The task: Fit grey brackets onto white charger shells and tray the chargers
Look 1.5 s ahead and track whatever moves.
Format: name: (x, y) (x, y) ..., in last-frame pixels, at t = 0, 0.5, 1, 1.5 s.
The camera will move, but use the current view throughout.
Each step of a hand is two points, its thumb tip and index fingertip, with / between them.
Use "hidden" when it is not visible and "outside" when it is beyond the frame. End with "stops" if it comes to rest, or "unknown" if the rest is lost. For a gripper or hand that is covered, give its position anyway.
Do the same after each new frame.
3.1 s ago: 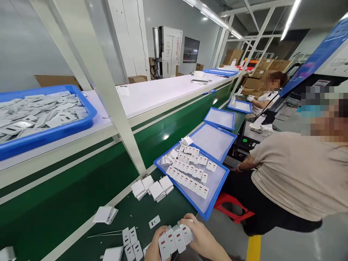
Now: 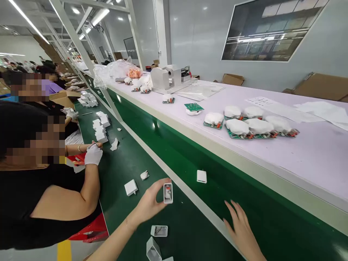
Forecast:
white charger shell with circuit board: (168, 193) (166, 218) outside outside
white charger shell with circuit board: (202, 176) (204, 182) outside hidden
left hand: (167, 198)/(169, 181) (172, 228)/(171, 194) outside/(224, 260) outside
right hand: (220, 207)/(219, 193) (206, 186)/(203, 176) outside unknown

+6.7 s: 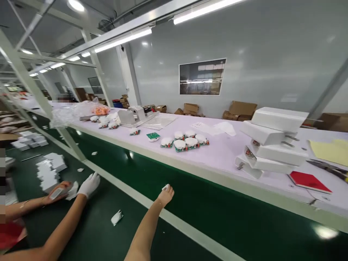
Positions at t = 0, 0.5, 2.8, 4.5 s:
white charger shell with circuit board: (166, 188) outside hidden outside
left hand: (179, 199)/(179, 192) outside unknown

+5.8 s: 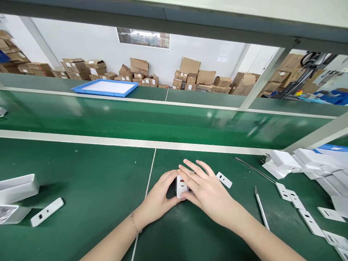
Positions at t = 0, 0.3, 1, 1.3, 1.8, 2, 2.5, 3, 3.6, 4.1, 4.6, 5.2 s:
white charger shell with circuit board: (192, 182) (192, 182) (193, 186) (195, 187) (195, 185) (195, 184) (196, 186) (198, 187) hidden hidden hidden hidden
grey slotted bracket: (224, 179) (224, 179) (225, 168) (195, 188) (194, 185) (192, 184) (192, 184) (193, 184) hidden hidden hidden hidden
grey slotted bracket: (295, 199) (295, 199) (295, 199) (295, 199) (295, 199) (295, 199) (295, 199) (295, 199) (301, 203) (281, 193) (206, 187) (201, 186)
left hand: (183, 194)/(184, 172) (180, 192)/(183, 172) (196, 195)/(190, 174) (197, 195)/(191, 173) (197, 194)/(191, 173) (196, 193)/(191, 173) (197, 175)/(193, 170) (201, 175)/(194, 175) (213, 194)/(210, 174) (207, 195)/(209, 174) (213, 195)/(205, 174) (210, 193)/(209, 173)
right hand: (181, 191)/(177, 172) (172, 213)/(172, 190) (224, 167)/(219, 167) (197, 184)/(199, 184) (197, 186)/(195, 177) (194, 201)/(191, 182) (298, 196)/(283, 186) (288, 191)/(286, 183) (306, 204)/(296, 191) (290, 194)/(281, 186) (213, 187)/(205, 183) (261, 202)/(245, 185)

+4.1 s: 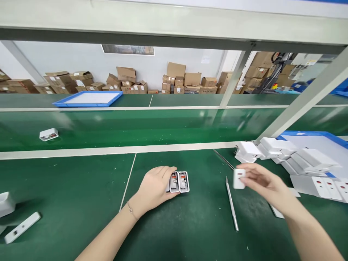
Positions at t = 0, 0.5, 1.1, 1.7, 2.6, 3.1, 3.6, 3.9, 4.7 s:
white charger shell with circuit board: hidden hidden hidden hidden hidden hidden (166, 182) (164, 183) (297, 207)
white charger shell with circuit board: (174, 182) (174, 182) (175, 183) (176, 183) (176, 182) (176, 183) (175, 183) (174, 182) (313, 211)
white charger shell with circuit board: hidden hidden hidden hidden hidden hidden (156, 184) (155, 184) (285, 204)
white charger shell with circuit board: (183, 181) (183, 181) (183, 181) (183, 182) (184, 182) (183, 182) (183, 183) (210, 189) (331, 218)
grey slotted bracket: hidden hidden hidden hidden hidden hidden (156, 183) (155, 183) (282, 202)
grey slotted bracket: hidden hidden hidden hidden hidden hidden (166, 182) (165, 183) (301, 206)
grey slotted bracket: (239, 178) (174, 181) (174, 183) (175, 183) (176, 182) (176, 183) (175, 183) (174, 182) (301, 206)
grey slotted bracket: (251, 180) (251, 180) (251, 180) (243, 175) (184, 182) (183, 181) (183, 182) (206, 186) (294, 205)
left hand: (178, 189)/(177, 170) (181, 189)/(173, 170) (178, 187)/(177, 169) (183, 191)/(183, 173) (183, 187)/(179, 171) (185, 189)/(181, 168) (160, 192)/(161, 172) (160, 190)/(163, 171) (298, 220)/(275, 191)
right hand: (239, 178)/(236, 172) (176, 181)/(170, 178) (213, 188)/(204, 176) (248, 175)/(238, 173) (183, 181)/(180, 175) (180, 193)/(177, 175) (174, 198)/(172, 166) (175, 197)/(165, 169) outside/(312, 184)

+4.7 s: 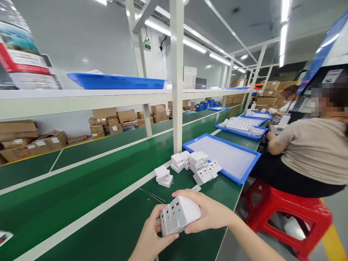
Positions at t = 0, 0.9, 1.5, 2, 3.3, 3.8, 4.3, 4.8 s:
white charger shell with circuit board: (188, 211) (241, 159) (239, 161) hidden hidden hidden hidden hidden
grey slotted bracket: (180, 211) (238, 158) (238, 160) hidden hidden hidden hidden hidden
grey slotted bracket: (189, 212) (189, 212) (189, 212) (189, 212) (189, 212) (189, 212) (189, 212) (175, 225)
white charger shell with circuit board: (4, 238) (4, 238) (4, 238) (4, 238) (82, 203) outside outside outside
left hand: (178, 227)/(171, 207) (243, 169)/(235, 163) (246, 176)/(233, 164) (165, 250)/(173, 239) outside outside outside outside
right hand: (187, 237)/(172, 193) (246, 162)/(231, 153) (248, 166)/(232, 154) (198, 187)/(186, 179) (68, 212)/(74, 196) outside (176, 221)/(177, 205) (162, 227)/(162, 214)

